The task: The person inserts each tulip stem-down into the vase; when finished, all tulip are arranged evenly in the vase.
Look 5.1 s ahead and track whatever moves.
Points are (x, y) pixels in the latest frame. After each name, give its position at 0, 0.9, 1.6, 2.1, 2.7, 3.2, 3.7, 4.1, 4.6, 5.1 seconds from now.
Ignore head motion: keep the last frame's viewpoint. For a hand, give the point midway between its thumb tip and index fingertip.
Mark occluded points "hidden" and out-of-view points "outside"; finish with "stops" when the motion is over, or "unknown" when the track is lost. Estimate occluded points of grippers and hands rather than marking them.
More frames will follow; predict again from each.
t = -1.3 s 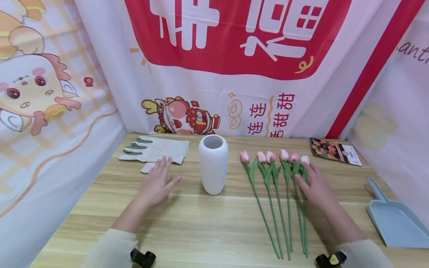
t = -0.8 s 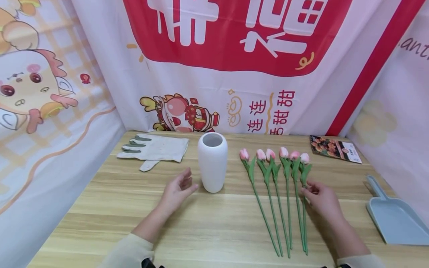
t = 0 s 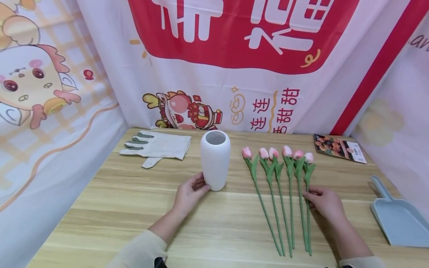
pale pink tulip: (308, 197) (300, 177) (276, 135) (276, 115) (270, 114) (252, 109) (225, 118) (208, 133) stops
right hand: (302, 191) (292, 163) (275, 129) (275, 110) (263, 113) (242, 114) (220, 125) (220, 126) (253, 134) (290, 160)

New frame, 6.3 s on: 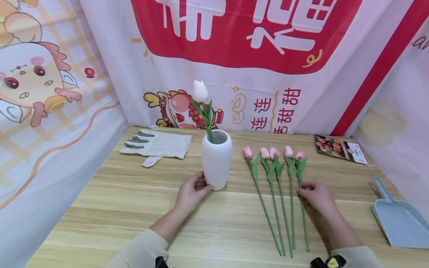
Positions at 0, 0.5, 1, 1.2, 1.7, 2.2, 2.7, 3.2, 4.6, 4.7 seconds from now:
pink tulip: (302, 195) (305, 190) (295, 177) (290, 168) (281, 153) (281, 142) (283, 118) (275, 109) (222, 124) (219, 132)
right hand: (296, 188) (300, 181) (294, 165) (288, 159) (279, 150) (281, 137) (281, 113) (272, 105) (219, 124) (219, 124)

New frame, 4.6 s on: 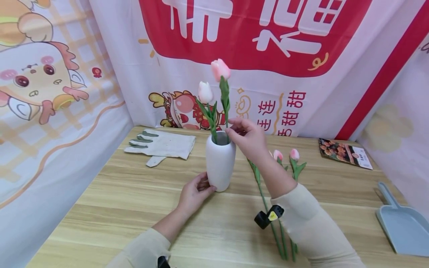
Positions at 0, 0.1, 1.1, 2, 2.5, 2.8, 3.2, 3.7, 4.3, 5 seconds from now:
pink tulip: (227, 125) (223, 133) stops
pink tulip: (296, 181) (296, 181) (296, 181) (296, 181) (298, 197) (299, 197) (300, 195) (304, 184) (297, 170) (296, 139)
right hand: (224, 125) (224, 125) (271, 143) (293, 182) (291, 188) (291, 188) (294, 186) (298, 172) (295, 164) (293, 134)

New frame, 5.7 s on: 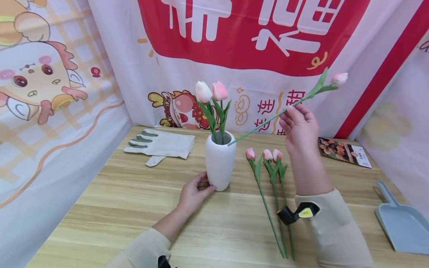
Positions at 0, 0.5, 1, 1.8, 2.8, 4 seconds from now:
pink tulip: (288, 109) (276, 110) (256, 109) (228, 130) stops
right hand: (285, 105) (272, 109) (249, 113) (228, 126) (269, 146) (278, 189)

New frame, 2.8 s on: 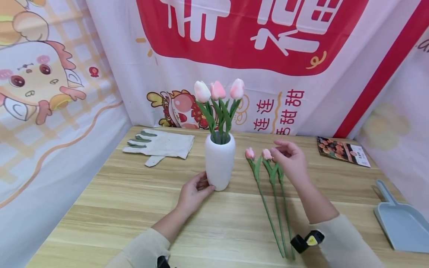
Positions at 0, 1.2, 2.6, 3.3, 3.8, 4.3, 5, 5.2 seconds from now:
deeper pink tulip: (284, 197) (284, 196) (292, 187) (291, 171) (293, 156) (295, 129) (279, 110) (273, 109)
right hand: (268, 146) (277, 189) (287, 178) (289, 167) (292, 153) (292, 126) (272, 109) (265, 109)

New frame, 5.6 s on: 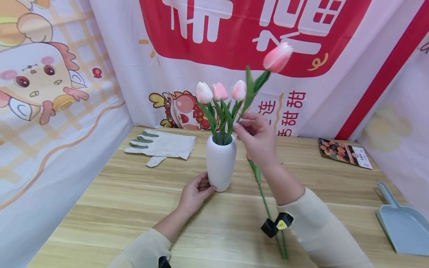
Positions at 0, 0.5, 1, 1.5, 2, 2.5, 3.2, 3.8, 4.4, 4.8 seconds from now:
deeper pink tulip: (242, 115) (223, 135) (220, 138) (224, 139) stops
light pink tulip: (277, 198) (277, 198) (277, 198) (277, 198) (277, 198) (277, 198) (278, 198) (280, 197) (291, 185) (295, 175)
right hand: (234, 122) (220, 129) (222, 131) (239, 131) (267, 154) (276, 178) (272, 193) (274, 192) (285, 179) (292, 172)

